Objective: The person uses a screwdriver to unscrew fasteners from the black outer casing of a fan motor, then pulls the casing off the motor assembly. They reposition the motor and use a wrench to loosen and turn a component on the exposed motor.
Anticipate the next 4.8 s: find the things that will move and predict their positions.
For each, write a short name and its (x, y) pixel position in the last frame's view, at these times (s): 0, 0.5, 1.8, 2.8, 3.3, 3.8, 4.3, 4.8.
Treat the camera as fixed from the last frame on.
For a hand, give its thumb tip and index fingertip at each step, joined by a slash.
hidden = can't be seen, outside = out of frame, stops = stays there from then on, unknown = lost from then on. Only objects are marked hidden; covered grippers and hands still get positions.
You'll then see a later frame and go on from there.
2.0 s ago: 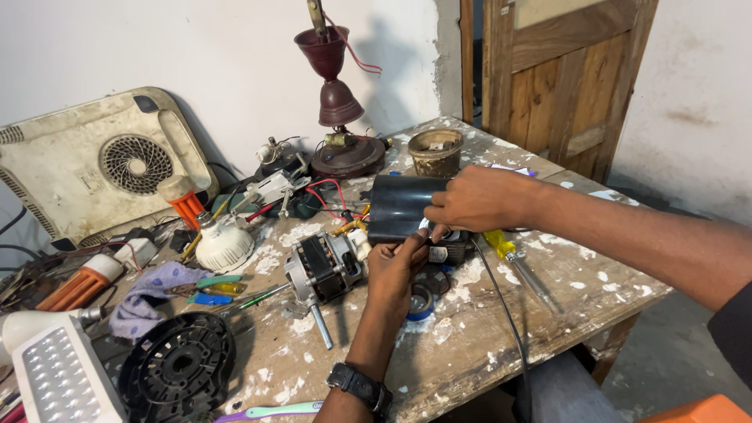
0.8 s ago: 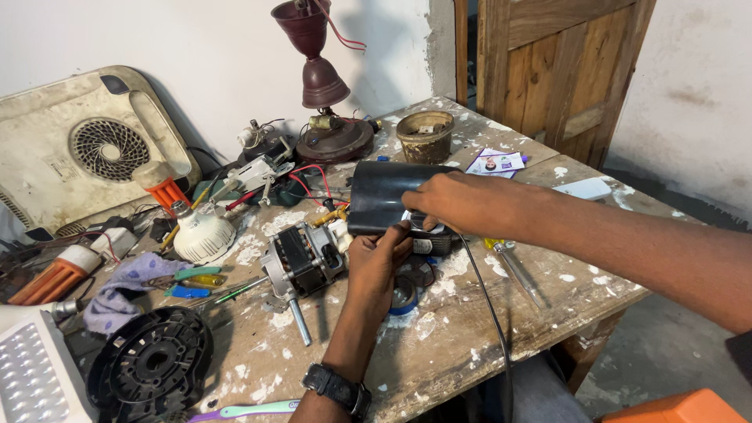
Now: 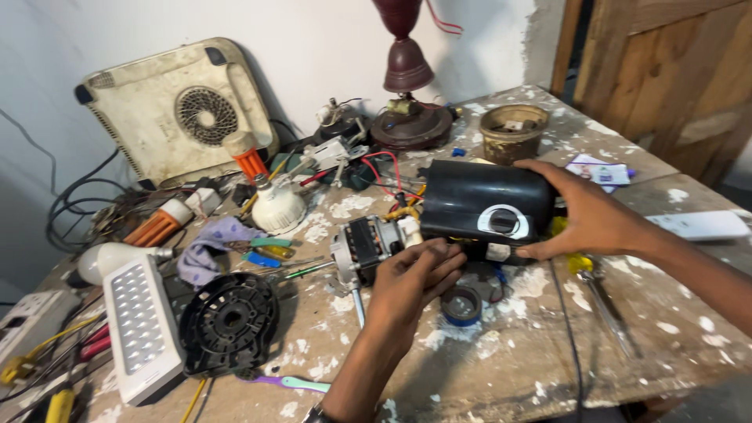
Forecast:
black plastic fan motor casing: (488, 208) (490, 205) (492, 192) (489, 207) (477, 224) (463, 229) (453, 239) (449, 238)
metal fan motor with shaft: (369, 247) (369, 247) (377, 228) (413, 217) (398, 246) (374, 252) (362, 267) (360, 249)
left hand: (434, 252)/(443, 250) (377, 318)/(346, 204) (363, 268)/(335, 171) (388, 225)/(415, 173) (381, 233)/(385, 204) (385, 259)/(396, 239) (393, 293)/(348, 235) (369, 260)/(372, 242)
right hand: (518, 256)/(514, 164) (529, 251)/(509, 160) (539, 246)/(533, 141) (513, 265)/(525, 165) (506, 280)/(529, 178) (492, 286)/(527, 195) (492, 300)/(518, 190) (499, 300)/(504, 183)

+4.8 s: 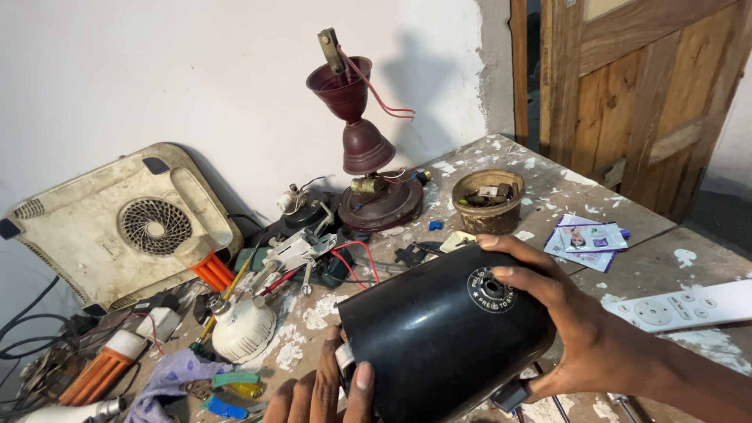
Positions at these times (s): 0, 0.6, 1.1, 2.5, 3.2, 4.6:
black plastic fan motor casing: (444, 336) (452, 330) (464, 327) (414, 276) (431, 285) (439, 288)
metal fan motor with shaft: (344, 360) (340, 356) (350, 346) (407, 337) (414, 327) (420, 341)
left hand: (356, 371)/(357, 354) (358, 367)/(348, 352) (364, 355)/(350, 349) (406, 334)/(353, 289) (415, 322)/(395, 342) (433, 316)/(404, 252)
right hand: (516, 404)/(493, 273) (502, 407)/(540, 273) (535, 409)/(550, 265) (438, 308)/(459, 218) (437, 293)/(453, 242) (444, 303)/(469, 235)

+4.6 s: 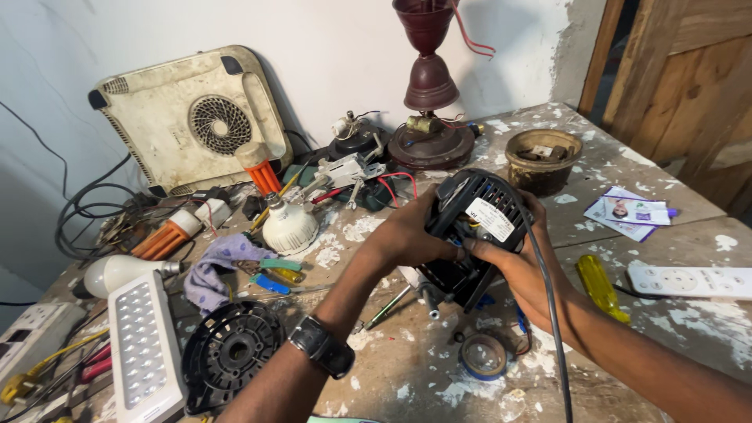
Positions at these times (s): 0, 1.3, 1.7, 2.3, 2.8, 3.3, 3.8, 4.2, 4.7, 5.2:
black plastic fan motor casing: (470, 235) (469, 233) (473, 235) (470, 234) (461, 235) (463, 233) (470, 234) (456, 235) (461, 240) (454, 237)
metal fan motor with shaft: (441, 277) (439, 272) (440, 275) (438, 277) (443, 290) (445, 295) (447, 300) (431, 311) (436, 312) (433, 306)
left hand: (459, 257)/(442, 199) (465, 242)/(458, 187) (466, 247)/(449, 175) (468, 252)/(450, 167) (438, 234)/(416, 174) (455, 293)/(407, 207) (439, 261)/(408, 211) (430, 267)/(392, 220) (451, 333)/(397, 208) (442, 270)/(374, 219)
right hand: (473, 248)/(510, 192) (486, 242)/(524, 194) (483, 247)/(519, 199) (484, 248)/(520, 204) (488, 254)/(522, 215) (490, 253)/(525, 219) (492, 252)/(528, 221) (485, 261)/(520, 231) (492, 263)/(528, 232) (491, 261)/(526, 231)

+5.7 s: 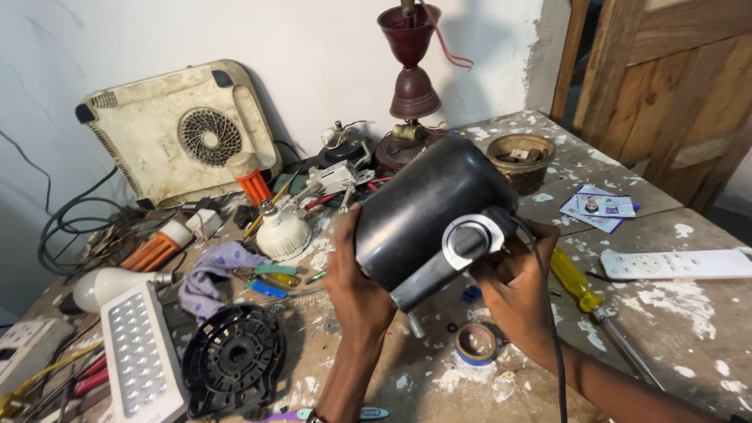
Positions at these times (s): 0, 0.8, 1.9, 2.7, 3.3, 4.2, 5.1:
black plastic fan motor casing: (432, 221) (455, 238) (494, 301) (491, 305) (483, 304) (482, 311) (471, 295)
metal fan motor with shaft: (399, 301) (358, 237) (402, 305) (405, 303) (402, 303) (403, 302) (392, 289)
large yellow-handled screwdriver: (597, 311) (593, 282) (593, 101) (575, 157) (592, 177) (536, 249) (559, 262)
left hand: (409, 252)/(356, 206) (384, 253)/(388, 216) (415, 303)/(436, 298) (413, 304)/(439, 289) (409, 310)/(433, 285) (408, 309)/(434, 287) (410, 321)/(420, 275)
right hand: (471, 262)/(501, 228) (565, 254)/(579, 251) (541, 59)/(555, 114) (505, 130)/(528, 191) (547, 143)/(560, 179) (509, 274)/(531, 254) (536, 326)/(490, 231)

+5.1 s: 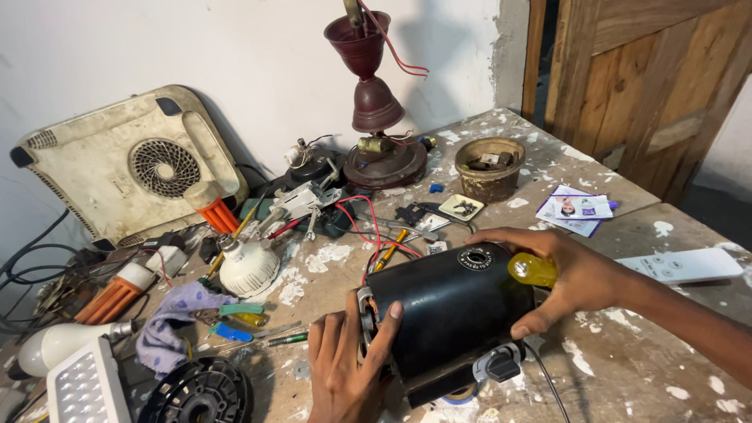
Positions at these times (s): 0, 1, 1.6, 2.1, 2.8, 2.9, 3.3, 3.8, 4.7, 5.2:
black plastic fan motor casing: (451, 315) (456, 314) (454, 315) (449, 313) (446, 295) (447, 294) (442, 286) (434, 287) (431, 281) (437, 282)
metal fan motor with shaft: (368, 317) (382, 336) (371, 318) (366, 318) (356, 317) (356, 316) (359, 318) (356, 320) (358, 327) (367, 328)
large yellow-handled screwdriver: (538, 273) (544, 285) (538, 280) (538, 278) (553, 282) (557, 285) (546, 261) (510, 219) (506, 207) (512, 206)
left hand: (392, 347)/(394, 302) (385, 377)/(362, 267) (382, 357)/(364, 334) (386, 369)/(368, 318) (376, 372)/(374, 290) (375, 371)/(375, 288) (389, 363)/(374, 282) (388, 365)/(374, 290) (371, 282)/(367, 304) (379, 284)/(367, 309)
right hand: (521, 342)/(467, 242) (519, 345)/(475, 242) (517, 344)/(472, 240) (515, 342)/(471, 238) (522, 329)/(478, 229) (522, 327)/(480, 229) (518, 318)/(466, 212) (458, 242)/(446, 214) (454, 214)/(452, 201) (464, 211)/(482, 228)

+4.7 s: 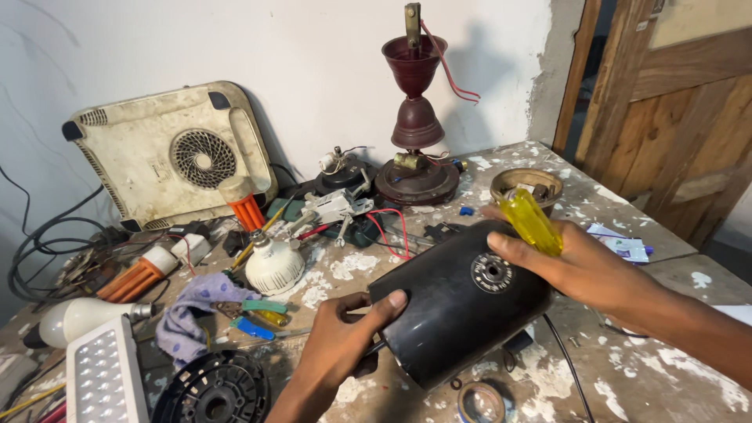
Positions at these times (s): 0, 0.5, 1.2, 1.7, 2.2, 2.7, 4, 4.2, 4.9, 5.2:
black plastic fan motor casing: (456, 303) (460, 306) (449, 305) (459, 314) (456, 299) (445, 290) (403, 276) (407, 275) (408, 273) (401, 272)
metal fan motor with shaft: (376, 341) (386, 342) (372, 342) (371, 334) (383, 335) (374, 338) (329, 321) stops
large yellow-handled screwdriver: (545, 239) (549, 238) (528, 228) (542, 246) (549, 249) (537, 240) (529, 299) (555, 318) stops
left hand: (396, 296)/(385, 318) (405, 299)/(385, 324) (398, 309)/(387, 330) (407, 327)/(399, 325) (404, 304)/(392, 326) (389, 297)/(383, 329) (325, 253)/(341, 304) (328, 253)/(345, 301) (328, 251)/(347, 301) (316, 256)/(334, 314)
right hand: (490, 239)/(484, 226) (496, 237)/(508, 257) (478, 238)/(490, 245) (497, 254)/(487, 254) (493, 240)/(489, 246) (477, 232)/(479, 244) (521, 308)/(528, 296) (518, 277)/(513, 254) (481, 309)/(456, 196) (470, 317)/(450, 214)

